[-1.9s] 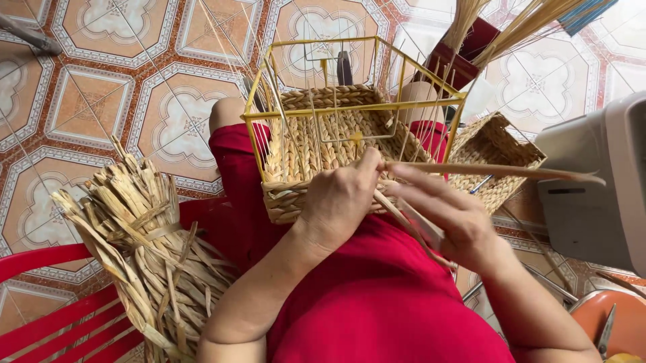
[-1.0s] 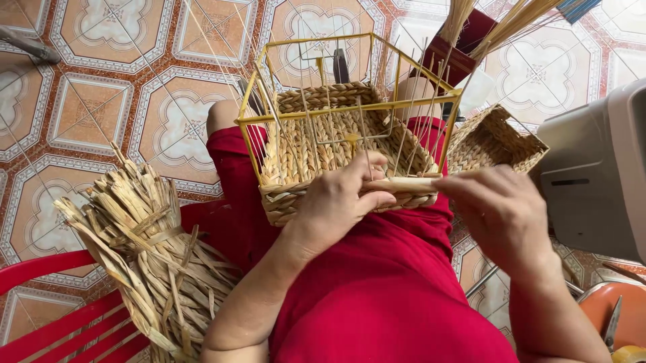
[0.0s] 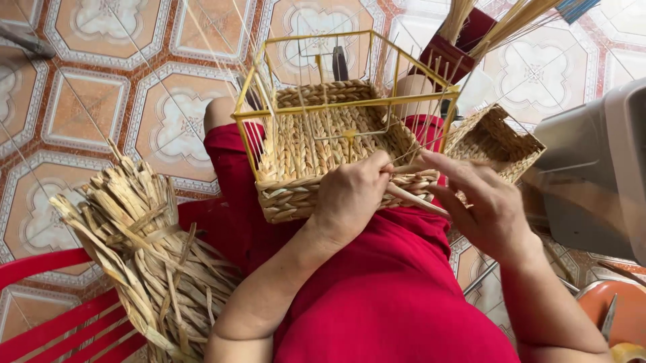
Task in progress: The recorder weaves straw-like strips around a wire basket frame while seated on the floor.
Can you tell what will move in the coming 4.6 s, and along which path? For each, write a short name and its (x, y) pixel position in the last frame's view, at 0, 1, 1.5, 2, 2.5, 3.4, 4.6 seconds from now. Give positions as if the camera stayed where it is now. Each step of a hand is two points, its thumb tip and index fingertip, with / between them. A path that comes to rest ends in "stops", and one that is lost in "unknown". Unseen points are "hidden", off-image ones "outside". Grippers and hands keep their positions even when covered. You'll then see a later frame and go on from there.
pale straw strip: (416, 202) (432, 212) (440, 218) (430, 179) (450, 180) (439, 198) hidden
tan straw strip: hidden (483, 181) (466, 152) (432, 206) (432, 192) (467, 163) (440, 189)
left hand: (390, 172)/(385, 172) (401, 192)/(401, 161) (399, 169)/(394, 169) (408, 170)/(408, 161) (426, 191)/(424, 150) (413, 163)/(411, 163) (420, 176)/(413, 175)
right hand: (434, 190)/(431, 158) (480, 194)/(462, 183) (422, 190)/(419, 174) (458, 185)/(462, 178) (464, 214)/(462, 200) (462, 184)/(462, 158) (442, 149)/(441, 132)

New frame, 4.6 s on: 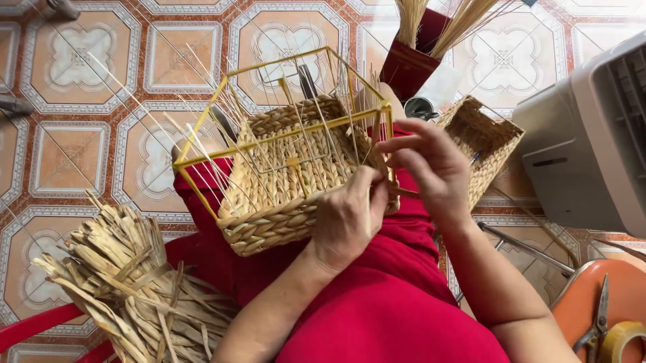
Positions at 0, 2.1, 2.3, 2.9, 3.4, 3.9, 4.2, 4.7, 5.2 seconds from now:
tan straw strip: (406, 193) (419, 222) stops
thick cream straw strip: hidden (40, 314) (36, 301) (271, 211) (67, 293) (286, 351) (337, 308) (339, 304) (347, 300)
thin brown straw strip: hidden (14, 319) (3, 311) (182, 304) (348, 297) (301, 223) (307, 244) (315, 261) (327, 267)
left hand: (385, 182)/(377, 183) (62, 339)/(63, 346) (62, 336)/(72, 328) (273, 251)/(277, 242) (91, 284)/(94, 274) (294, 311)/(295, 314) (337, 307)/(344, 309) (285, 240)/(281, 231) (306, 245)/(302, 234)

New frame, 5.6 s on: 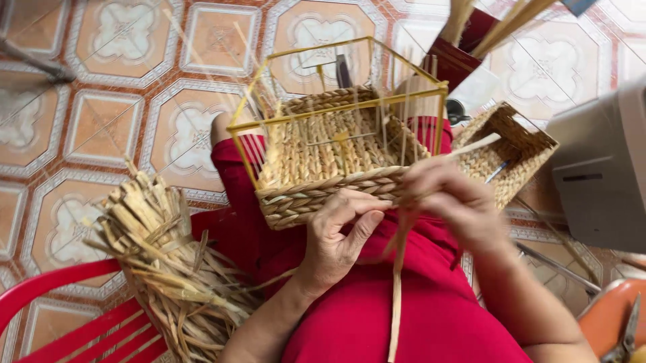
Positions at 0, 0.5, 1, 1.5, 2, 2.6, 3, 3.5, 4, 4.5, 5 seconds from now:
woven basket with yellow wire frame: (338, 136) (340, 134) (332, 135) (332, 136) (331, 139) (288, 158) (375, 118) (360, 137) (365, 136) stops
pale straw strip: (472, 147) (462, 148) (451, 149) (441, 150) (436, 154) hidden hidden hidden hidden hidden hidden
tan straw strip: (457, 203) (460, 197) (449, 202) (447, 203) (470, 191) hidden hidden hidden hidden hidden hidden
thick cream straw strip: (399, 262) (582, 219) (437, 233) (438, 229) (433, 235) (412, 223) (291, 280) (263, 247) (270, 245) (274, 241) (273, 248)
thin brown straw strip: (389, 247) (623, 247) (494, 225) (495, 221) (493, 216) (430, 194) (315, 119) (276, 154) (301, 148) (328, 142) (321, 186)
left hand: (380, 212)/(382, 202) (426, 182)/(427, 166) (418, 158)/(415, 158) (425, 165)/(426, 172) (438, 169)/(417, 174) (346, 155)/(344, 175) (241, 158)/(246, 169) (253, 173)/(244, 156) (253, 168)/(250, 164) (263, 164)/(267, 160) (263, 159)/(270, 161)
right hand: (440, 197)/(437, 189) (520, 178)/(521, 166) (436, 162)/(436, 154) (452, 169)/(458, 158) (470, 127)/(466, 124) (465, 127)/(464, 113) (490, 129)/(491, 105) (429, 162)/(440, 142) (282, 167)/(268, 146) (282, 177)/(278, 156) (265, 219)/(268, 172)

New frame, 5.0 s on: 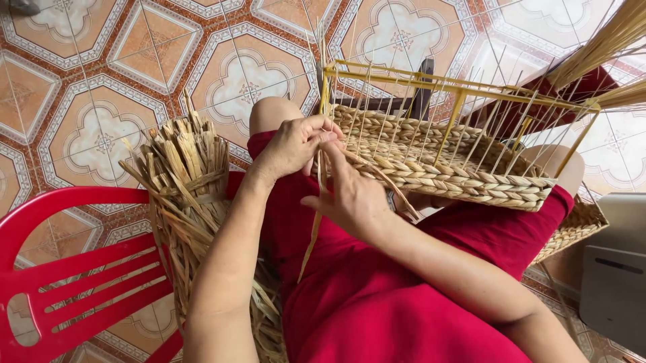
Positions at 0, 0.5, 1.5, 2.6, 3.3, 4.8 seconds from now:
woven basket with yellow wire frame: (449, 141) (450, 140) (445, 135) (441, 134) (444, 135) (453, 128)
thick cream straw strip: (315, 227) (364, 153) hidden hidden (366, 201) (394, 198)
left hand: (333, 132)/(338, 136) (344, 156)/(349, 146) (334, 134)/(328, 133) (343, 138)/(344, 133) (342, 128)/(344, 129) (368, 127)/(370, 122)
right hand: (315, 195)/(334, 147) (363, 155)/(357, 142) (370, 187)/(371, 165) (341, 187)/(337, 171) (372, 164)/(369, 153) (406, 160)/(413, 156)

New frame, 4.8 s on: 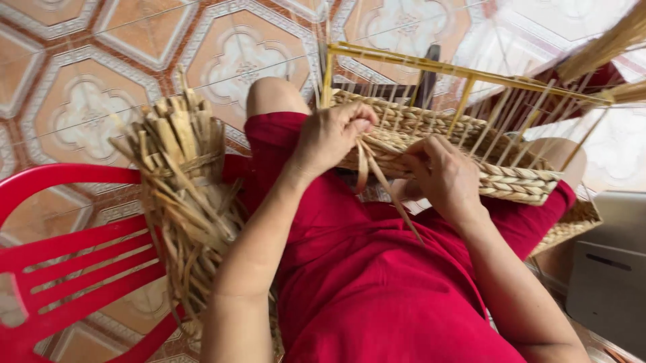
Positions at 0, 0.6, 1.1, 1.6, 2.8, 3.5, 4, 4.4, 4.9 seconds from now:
woven basket with yellow wire frame: (454, 129) (432, 139) (432, 139) (432, 139) (449, 125) (453, 127) (452, 127) stops
thick cream straw strip: (394, 197) (380, 203) (380, 203) (380, 203) (392, 196) (389, 204) stops
long wide straw strip: hidden (189, 220) (188, 236) (369, 158) hidden (455, 194) (397, 132) (372, 148) (385, 155)
left hand: (369, 125)/(371, 120) (178, 190)/(150, 207) (157, 196)/(151, 202) (322, 220)/(322, 216) (363, 130)/(362, 124) (349, 151)/(351, 147) (355, 150)/(357, 139) (355, 152)/(358, 138) (360, 136)/(355, 131)
right hand: (406, 160)/(413, 155) (455, 172)/(445, 168) (443, 179)/(435, 174) (418, 175)/(417, 136) unknown

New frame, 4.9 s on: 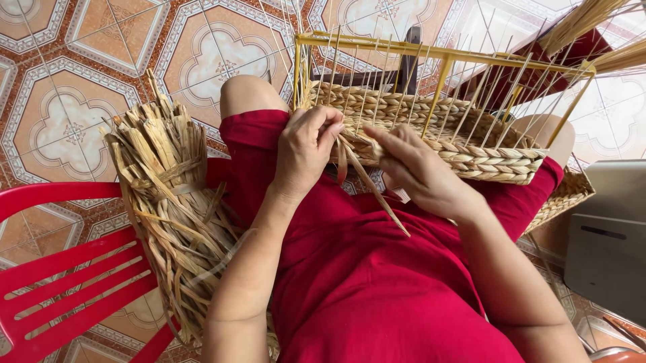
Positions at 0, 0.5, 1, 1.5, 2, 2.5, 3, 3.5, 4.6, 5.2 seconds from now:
long wide straw strip: (368, 144) (453, 178) (429, 176) (455, 198) (437, 197) (372, 151) (408, 194) (416, 195) (465, 103) (425, 146)
left hand: (341, 124)/(335, 120) (337, 136)/(333, 132) (337, 143)/(333, 138) (354, 115)/(344, 104) (358, 138)/(364, 130) (352, 127)/(349, 121) (357, 118)/(360, 120) (354, 113)/(359, 105) (365, 128)/(364, 118) (372, 131)/(379, 125)
right hand: (378, 171)/(362, 132) (360, 141)/(360, 130) (347, 135)/(349, 116) (337, 167)/(358, 137) (395, 134)/(383, 118) (383, 140)/(372, 118) (414, 150)/(401, 134) (438, 147)/(443, 140) (395, 118)/(388, 102) (433, 151)/(441, 127)

